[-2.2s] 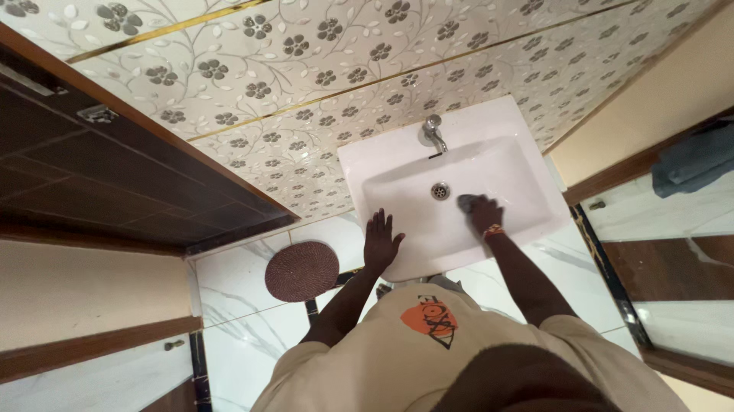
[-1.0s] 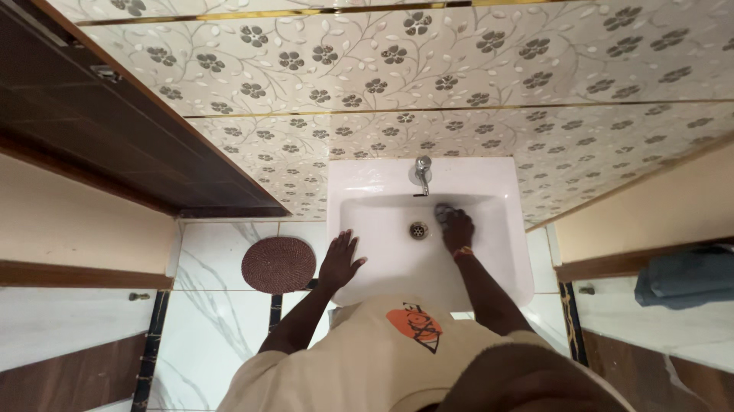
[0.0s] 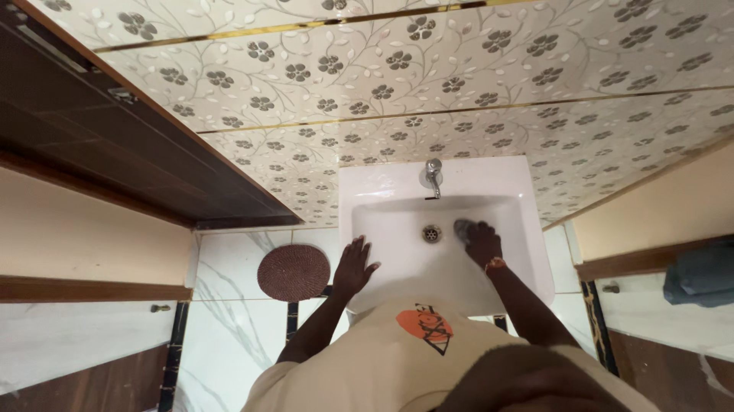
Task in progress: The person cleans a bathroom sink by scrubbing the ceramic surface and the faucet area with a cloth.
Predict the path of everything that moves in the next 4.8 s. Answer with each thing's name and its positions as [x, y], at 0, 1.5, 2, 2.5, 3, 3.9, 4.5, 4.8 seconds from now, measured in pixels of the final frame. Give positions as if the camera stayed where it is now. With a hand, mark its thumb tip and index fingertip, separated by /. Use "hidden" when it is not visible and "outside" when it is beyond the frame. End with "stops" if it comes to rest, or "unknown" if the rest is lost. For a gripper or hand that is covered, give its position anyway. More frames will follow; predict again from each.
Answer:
grey oval scrubber: [466, 231] [435, 266] [382, 267] [381, 245] [365, 250] [397, 168] [395, 172] [383, 181]
left hand: [379, 264]/[367, 241] [383, 263]/[370, 240] [377, 262]/[369, 241] [378, 260]/[368, 239] [370, 265]/[349, 239] [378, 264]/[359, 239] stops
right hand: [465, 241]/[466, 227] [442, 273]/[429, 261] [394, 280]/[377, 262] [383, 263]/[383, 231] [364, 266]/[362, 239] [379, 192]/[391, 165] [397, 187]/[394, 171] [386, 196]/[382, 179]

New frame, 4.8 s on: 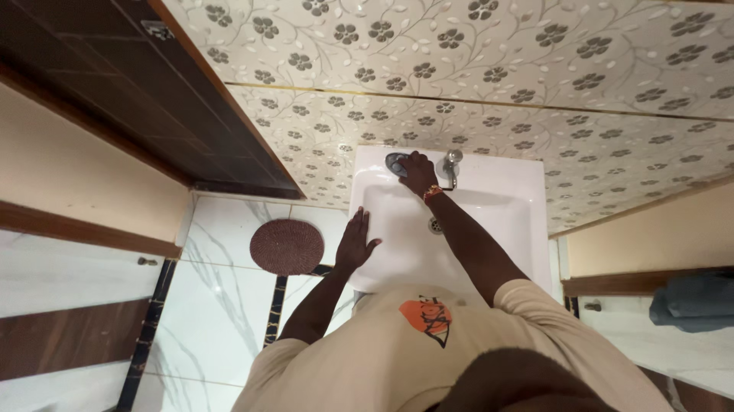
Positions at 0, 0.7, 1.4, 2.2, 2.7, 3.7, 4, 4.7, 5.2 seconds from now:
grey oval scrubber: [399, 164] [372, 207] [411, 253] [370, 262] [425, 276] [425, 267] [378, 258] [417, 262] [406, 255]
left hand: [381, 240]/[365, 212] [379, 243]/[359, 214] [373, 252]/[364, 222] [363, 255]/[357, 228] [365, 259]/[358, 236] [363, 254]/[359, 233] [362, 252]/[361, 234] [367, 253]/[364, 234] [369, 249]/[366, 225]
right hand: [400, 180]/[399, 161] [367, 224]/[371, 198] [403, 267]/[413, 247] [366, 267]/[373, 254] [404, 280]/[413, 264] [418, 269]/[419, 268] [364, 268]/[365, 263] [401, 265]/[407, 263] [394, 272]/[400, 254]

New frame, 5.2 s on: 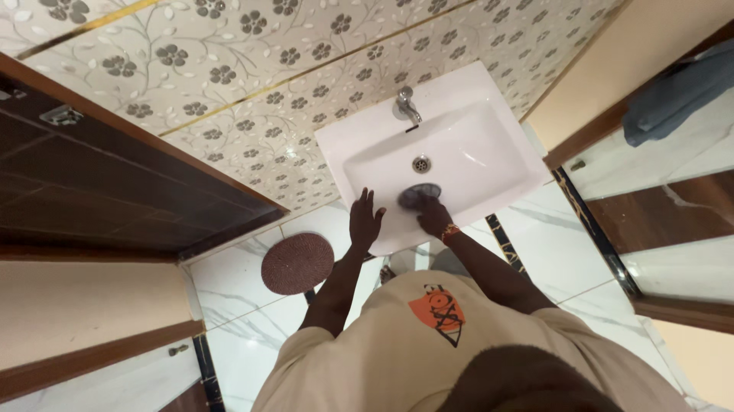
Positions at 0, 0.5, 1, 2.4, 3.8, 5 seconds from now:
grey oval scrubber: [419, 196] [440, 162] [435, 161] [483, 171] [452, 157] [388, 114]
left hand: [385, 208]/[370, 189] [400, 200]/[384, 183] [448, 189]/[437, 166] [500, 190]/[485, 175] [446, 185]/[442, 150] [391, 136]/[378, 104]
right hand: [416, 216]/[412, 198] [439, 190]/[432, 168] [438, 169]/[426, 151] [498, 172]/[490, 160] [456, 169]/[451, 148] [443, 121]/[450, 96]

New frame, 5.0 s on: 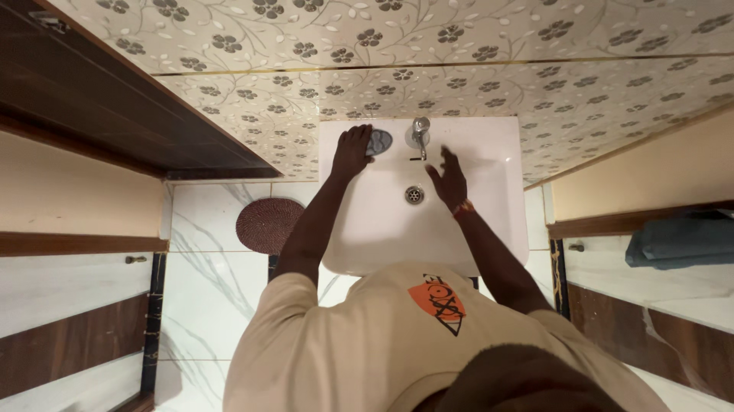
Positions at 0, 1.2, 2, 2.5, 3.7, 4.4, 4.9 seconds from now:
grey oval scrubber: [374, 141] [438, 197] [447, 184] [447, 184] [363, 140] [372, 132] [372, 132]
left hand: [373, 162]/[369, 127] [427, 232]/[428, 202] [451, 205]/[443, 194] [455, 203]/[447, 192] [353, 166]/[362, 141] [371, 160]/[386, 150] [427, 170]/[432, 166]
right hand: [427, 168]/[443, 147] [415, 130]/[416, 115] [419, 159]/[422, 166] [413, 154]/[418, 159] [422, 147]/[421, 143] [425, 159]/[423, 160] [419, 169]/[419, 169]

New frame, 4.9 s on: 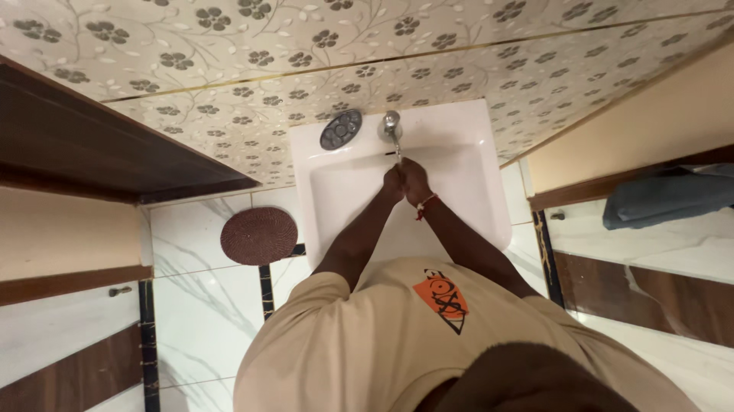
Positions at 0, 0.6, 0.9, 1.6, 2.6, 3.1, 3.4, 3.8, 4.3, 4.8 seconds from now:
left hand: [406, 160]/[411, 155] [413, 172]/[410, 166] [420, 168]/[417, 155] [406, 167]/[395, 163] [424, 176]/[403, 158] [417, 163]/[397, 148] [417, 158]/[406, 153] [400, 167]/[400, 171] [405, 166]/[406, 172] [409, 190]/[393, 172]
right hand: [398, 160]/[397, 161] [413, 158]/[399, 161] [420, 156]/[401, 161] [397, 170]/[391, 171] [388, 176]/[390, 177] [394, 169]/[393, 174] [392, 161]/[391, 167] [414, 148]/[416, 149] [390, 132]/[380, 126] [377, 124]/[381, 113]

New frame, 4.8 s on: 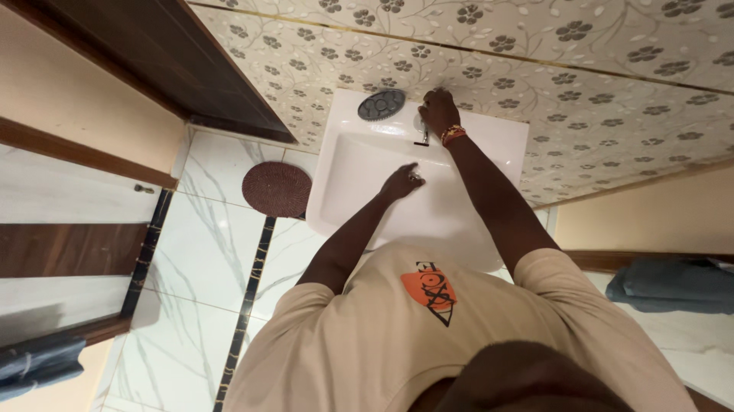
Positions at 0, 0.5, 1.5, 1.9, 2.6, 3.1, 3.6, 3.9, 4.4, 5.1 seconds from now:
grey oval scrubber: [381, 104] [385, 98] [339, 139] [326, 164] [337, 186] [432, 200] [329, 160] [374, 181] [346, 197] [383, 223]
chrome faucet knob: [434, 101] [424, 117] stops
left hand: [424, 181]/[416, 161] [387, 118]/[385, 90] [336, 156]/[350, 126] [322, 177]/[345, 153] [337, 172]/[334, 149] [337, 180]/[334, 156] [336, 181]/[334, 160] [336, 181]/[334, 159] [337, 180]/[335, 158] [338, 185]/[334, 164]
right hand: [416, 109]/[424, 100] [401, 165]/[426, 132] [349, 198]/[362, 188] [333, 186]/[341, 163] [350, 196]/[357, 184] [438, 205]/[455, 192] [344, 178]/[343, 155] [389, 196]/[381, 181] [351, 208]/[355, 193] [389, 217]/[397, 219]

